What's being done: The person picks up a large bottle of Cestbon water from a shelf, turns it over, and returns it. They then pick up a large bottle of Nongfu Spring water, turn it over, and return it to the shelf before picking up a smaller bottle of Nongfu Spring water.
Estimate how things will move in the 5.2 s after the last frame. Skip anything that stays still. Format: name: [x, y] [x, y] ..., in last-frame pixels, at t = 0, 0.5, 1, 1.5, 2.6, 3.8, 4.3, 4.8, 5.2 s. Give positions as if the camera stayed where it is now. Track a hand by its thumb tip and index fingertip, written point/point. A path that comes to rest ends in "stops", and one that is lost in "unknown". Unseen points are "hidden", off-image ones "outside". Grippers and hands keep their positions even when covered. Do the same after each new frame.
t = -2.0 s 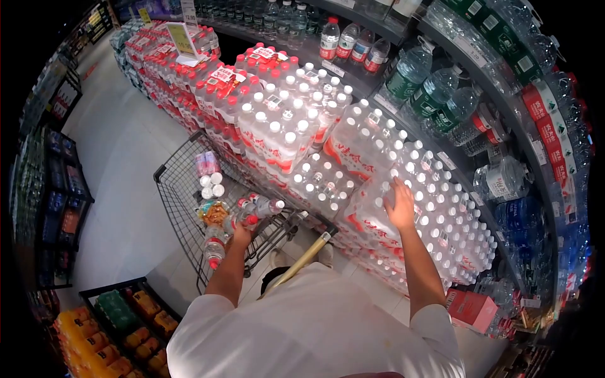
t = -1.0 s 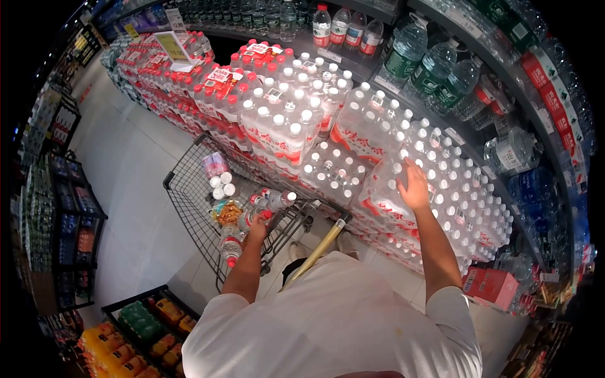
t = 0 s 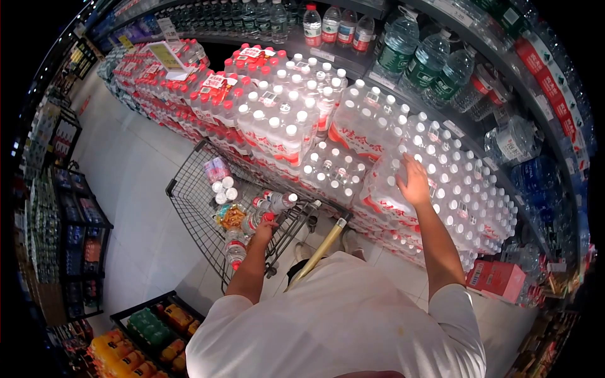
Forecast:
large red-capped Nongfu Spring water bottle: [257, 220] [257, 220] [257, 221] [256, 220] [253, 221] [351, 234] [427, 188] [479, 178] [493, 186]
left hand: [270, 225]/[278, 225] [273, 228]/[269, 219] [273, 229]/[270, 221] [275, 230]/[272, 224] [269, 221]/[267, 222] [163, 147]/[178, 251] [557, 156]/[524, 120] [500, 231]/[492, 155] [515, 228]/[505, 163]

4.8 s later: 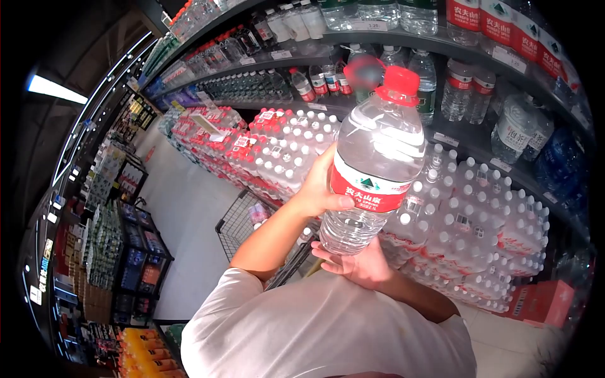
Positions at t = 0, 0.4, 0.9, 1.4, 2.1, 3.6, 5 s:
large red-capped Nongfu Spring water bottle: [372, 168] [413, 173] [420, 180] [423, 175] [423, 172] [409, 156] [463, 124]
left hand: [352, 205]/[363, 140] [418, 206]/[407, 141] [436, 193]/[421, 152] [440, 180]/[424, 148] [437, 183]/[420, 148] [428, 178]/[414, 152] [350, 205]/[347, 194]
right hand: [366, 218]/[326, 228] [404, 214]/[366, 218] [413, 216]/[390, 221] [420, 211]/[396, 217] [432, 207]/[410, 206] [430, 179]/[437, 162] [458, 143]/[480, 113]

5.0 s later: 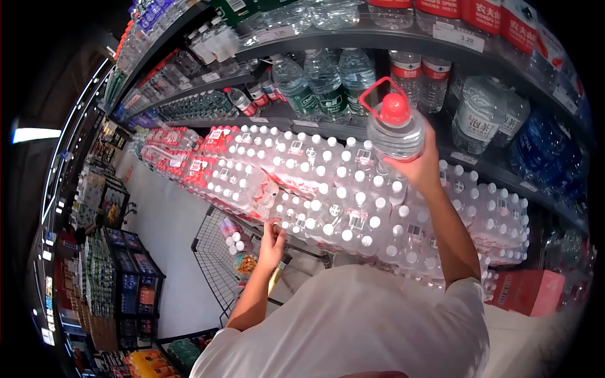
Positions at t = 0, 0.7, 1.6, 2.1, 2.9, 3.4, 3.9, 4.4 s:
large red-capped Nongfu Spring water bottle: [397, 130] [391, 86] [393, 91] stops
large red-capped Nongfu Spring water bottle: hidden [220, 292] [218, 299] [227, 290] [231, 287] [232, 290] stops
left hand: [284, 231]/[280, 221] [258, 268]/[256, 256] [218, 302]/[213, 299] [238, 294]/[239, 291] [245, 297]/[244, 293] [244, 296]/[241, 293] [243, 303]/[240, 300] [243, 302]/[240, 300]
right hand: [387, 158]/[417, 115] [383, 94]/[401, 74] [389, 130]/[412, 115] [360, 224]/[373, 203] [329, 318]/[339, 316] stops

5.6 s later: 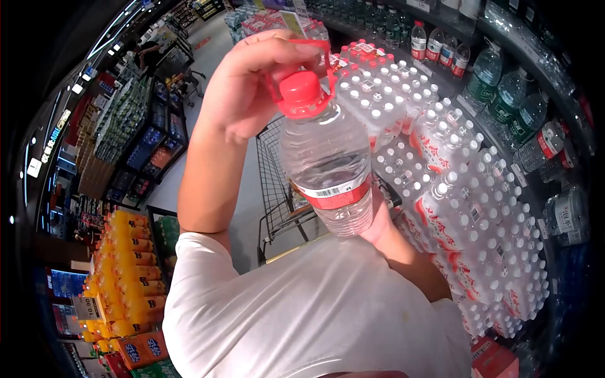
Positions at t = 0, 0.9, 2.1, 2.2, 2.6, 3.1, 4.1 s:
large red-capped Nongfu Spring water bottle: [330, 165] [413, 140] [400, 139] [400, 141] [436, 183] [508, 262] [537, 263]
left hand: [295, 52]/[283, 65] [419, 77]/[401, 20] [397, 93]/[388, 64] [398, 92]/[389, 67] [456, 214]/[476, 144] [502, 292]/[547, 265] [562, 164]/[562, 128]
right hand: [370, 178]/[341, 174] [413, 223]/[437, 196] [380, 226]/[434, 209] [380, 226]/[434, 208] [390, 228]/[440, 205] [482, 253]/[509, 239] [527, 265]/[548, 262]

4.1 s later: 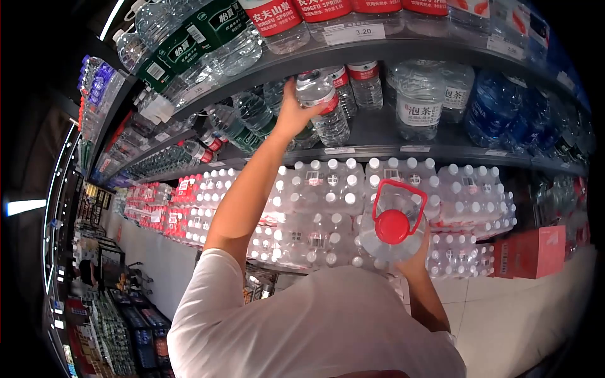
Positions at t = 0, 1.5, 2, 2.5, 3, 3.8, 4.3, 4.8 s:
large red-capped Nongfu Spring water bottle: [392, 230] [409, 202] [402, 203] [381, 114] [371, 115] [368, 108] [367, 118] [367, 118]
left hand: [326, 106]/[296, 78] [390, 251]/[398, 198] [383, 250]/[375, 196] [284, 272]/[280, 266] [263, 293]/[261, 286] [264, 306]/[263, 299] [243, 320]/[241, 316] [239, 340]/[236, 337]
right hand: [377, 248]/[412, 207] [391, 237]/[441, 180] [374, 200]/[395, 172] [374, 99]/[388, 81] [362, 95]/[376, 82] [363, 78]/[377, 64] [299, 222]/[301, 204] [266, 330]/[246, 313]

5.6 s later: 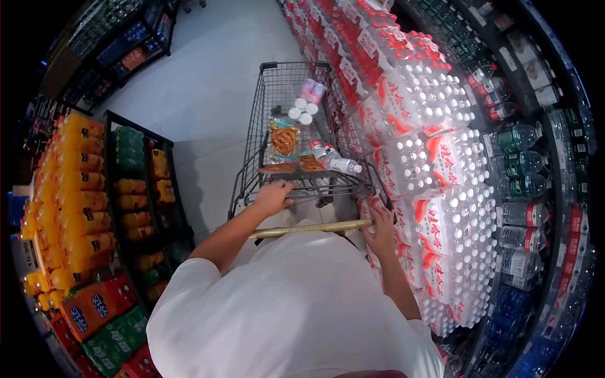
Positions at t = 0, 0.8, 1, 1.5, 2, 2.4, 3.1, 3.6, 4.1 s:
small red-capped Nongfu Spring water bottle: [320, 152] [320, 152] [320, 152] [320, 152] [319, 151] [315, 151] [347, 175] [421, 205] [451, 212]
small white-capped clear water bottle: [344, 165] [344, 165] [341, 178] [306, 163] [294, 162] stops
left hand: [291, 202]/[292, 187] [328, 172]/[336, 158] [333, 185]/[345, 171] [302, 163]/[313, 157] [326, 166]/[323, 156] [322, 168]/[320, 157] [327, 189]/[341, 173] [392, 204]/[396, 187] [430, 202]/[436, 190]
right hand: [362, 228]/[370, 210] [347, 232]/[353, 224] [347, 234]/[352, 226] [354, 226]/[361, 221] [356, 224]/[362, 221] [356, 222]/[362, 221] [354, 219]/[374, 197] [403, 213]/[421, 196] [440, 218]/[453, 205]

